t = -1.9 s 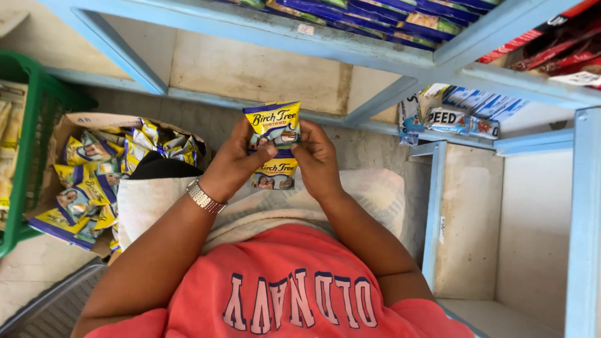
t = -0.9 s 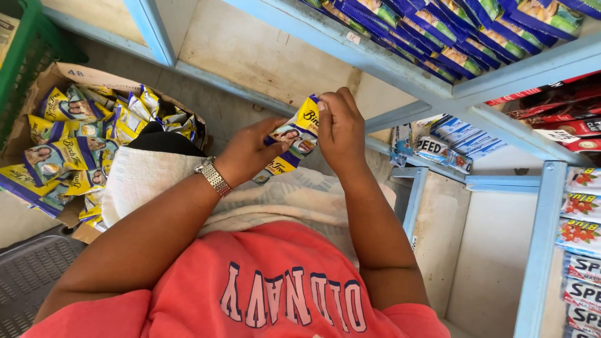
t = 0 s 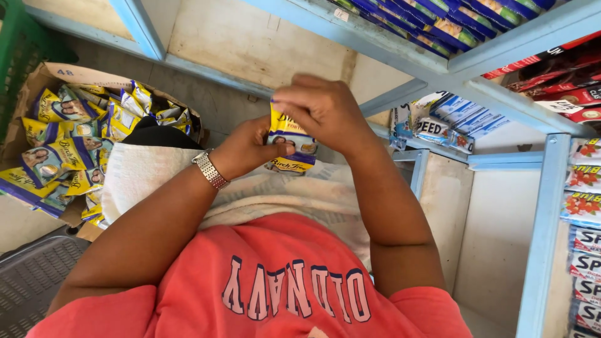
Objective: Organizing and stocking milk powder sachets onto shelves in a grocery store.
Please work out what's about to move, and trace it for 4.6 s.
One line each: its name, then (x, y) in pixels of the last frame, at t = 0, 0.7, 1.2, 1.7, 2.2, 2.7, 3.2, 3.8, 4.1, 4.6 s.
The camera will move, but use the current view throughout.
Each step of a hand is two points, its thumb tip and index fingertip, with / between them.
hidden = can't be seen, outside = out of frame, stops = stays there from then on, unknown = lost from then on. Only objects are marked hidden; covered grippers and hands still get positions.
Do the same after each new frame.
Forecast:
yellow Birch Tree twin milk sachet: (292, 148) (280, 140) (268, 143) (280, 129) (260, 121) (257, 117) (245, 108) (246, 104) (254, 120) (267, 129)
left hand: (291, 150)/(295, 133) (275, 126)/(280, 118) (257, 106)/(267, 109) (275, 123)/(277, 114) (251, 103)/(252, 87) (247, 99)/(247, 83) (233, 86)/(231, 73) (229, 85)/(227, 71) (242, 99)/(243, 83) (264, 111)/(269, 96)
right hand: (283, 103)/(282, 93) (287, 117)/(287, 117) (283, 129)/(277, 119) (304, 111)/(290, 110) (269, 152)/(264, 140) (257, 170)/(254, 154) (261, 169)/(249, 152) (254, 173)/(250, 163) (271, 158)/(269, 137) (284, 133)/(287, 126)

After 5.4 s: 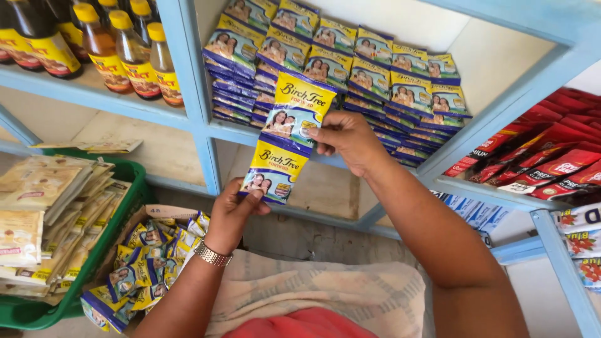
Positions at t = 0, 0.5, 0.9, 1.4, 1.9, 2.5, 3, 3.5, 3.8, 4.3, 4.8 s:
yellow Birch Tree twin milk sachet: (285, 143) (268, 41) outside (255, 14) (251, 10) hidden hidden hidden hidden hidden hidden
yellow Birch Tree twin milk sachet: (141, 272) (141, 272) (141, 272) (141, 272) (141, 272) (141, 272) (141, 272) (143, 272) (142, 267) (230, 184) (324, 214)
left hand: (259, 192)/(261, 186) (238, 88)/(224, 73) (236, 35)/(237, 25) (236, 40)/(236, 26) (209, 98)/(207, 92) (141, 269)/(137, 270) (108, 287)/(108, 280) (130, 287)/(132, 280) (125, 278)/(127, 273) (207, 200)/(214, 195) (306, 194)/(312, 181)
right hand: (312, 131)/(311, 133) (296, 28)/(296, 30) outside outside (252, 75)/(228, 9) (231, 100)/(216, 61) (303, 212)/(297, 202) (322, 239)/(317, 226) (320, 242)/(316, 230) (309, 223)/(306, 207) (321, 209)/(319, 203)

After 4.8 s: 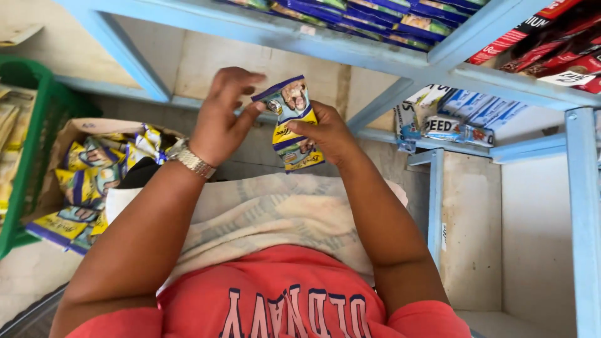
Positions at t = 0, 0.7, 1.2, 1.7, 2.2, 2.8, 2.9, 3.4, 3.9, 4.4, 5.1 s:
yellow Birch Tree twin milk sachet: (294, 131) (284, 127) (277, 134) (272, 141) (274, 144) (286, 115) (278, 110) (274, 118) (278, 120) (268, 133) (277, 143)
left hand: (263, 109)/(267, 89) (259, 97)/(262, 78) (259, 92)/(255, 91) (265, 109)/(260, 90) (259, 96)/(257, 101) (272, 121)/(272, 109) (266, 116)/(266, 105) (264, 119)/(263, 111) (265, 117)/(266, 109) (265, 133)/(268, 127) (264, 137)/(265, 127)
right hand: (289, 124)/(286, 114) (283, 127)/(281, 111) (276, 128)/(275, 113) (272, 141)/(268, 128) (269, 143)/(267, 132) (313, 104)/(317, 83) (330, 97)/(337, 67) (316, 119)/(316, 101) (335, 90)/(334, 92) (271, 130)/(257, 93) (283, 131)/(271, 95)

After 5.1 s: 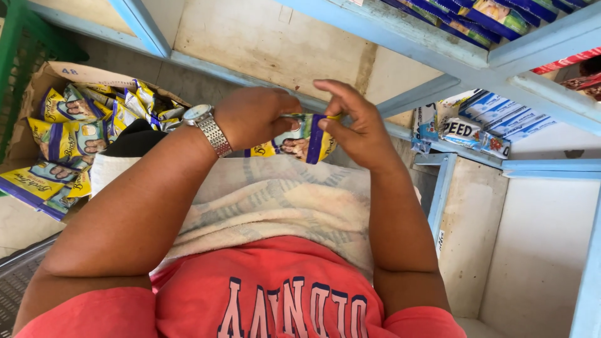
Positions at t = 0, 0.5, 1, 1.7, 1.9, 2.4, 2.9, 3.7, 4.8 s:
yellow Birch Tree twin milk sachet: (310, 138) (297, 145) (318, 117) (317, 133) (329, 130) (332, 126) (320, 134) (286, 148) (382, 96)
left hand: (296, 129)/(298, 118) (304, 133)/(309, 124) (295, 102)/(296, 83) (307, 102)/(304, 103) (312, 110)/(314, 97) (308, 121)/(306, 114) (307, 123)/(305, 117) (299, 138)/(305, 133) (326, 123)/(351, 80)
right hand: (319, 126)/(316, 85) (289, 146)/(292, 125) (326, 110)/(324, 87) (323, 112)/(317, 106) (353, 99)/(349, 92) (397, 92)/(404, 67) (379, 95)/(378, 98) (291, 146)/(293, 89) (429, 88)/(429, 65)

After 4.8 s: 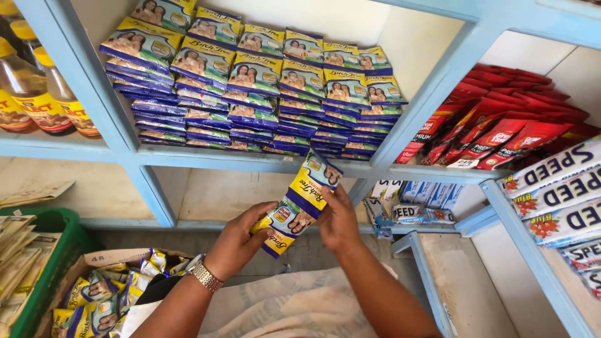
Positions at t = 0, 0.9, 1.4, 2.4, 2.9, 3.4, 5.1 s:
yellow Birch Tree twin milk sachet: (300, 204) (352, 42) (370, 42) (362, 91) (345, 69) (312, 68) hidden
left hand: (271, 232)/(275, 202) (340, 79)/(349, 70) (358, 78)/(367, 73) (200, 222)/(208, 211) (140, 280)/(141, 272) (140, 284)/(140, 277) (142, 282)/(140, 278)
right hand: (327, 190)/(323, 177) (369, 8)/outside outside (344, 56)/(356, 59) (335, 65)/(350, 53) (349, 75)/(340, 60) unknown

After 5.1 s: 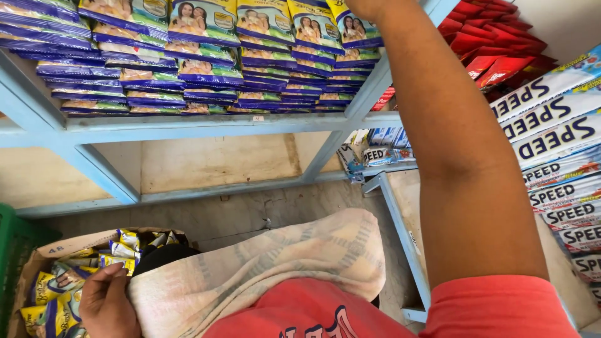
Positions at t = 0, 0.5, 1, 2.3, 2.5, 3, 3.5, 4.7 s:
yellow Birch Tree twin milk sachet: hidden hidden hidden outside (75, 329) (175, 211) (244, 177) (258, 191)
left hand: (121, 272)/(118, 268) (100, 284)/(96, 277) (89, 336)/(85, 326) outside/(91, 334) (47, 330)/(49, 323) (130, 211)/(136, 197) (210, 181)/(211, 154) (252, 189)/(248, 179)

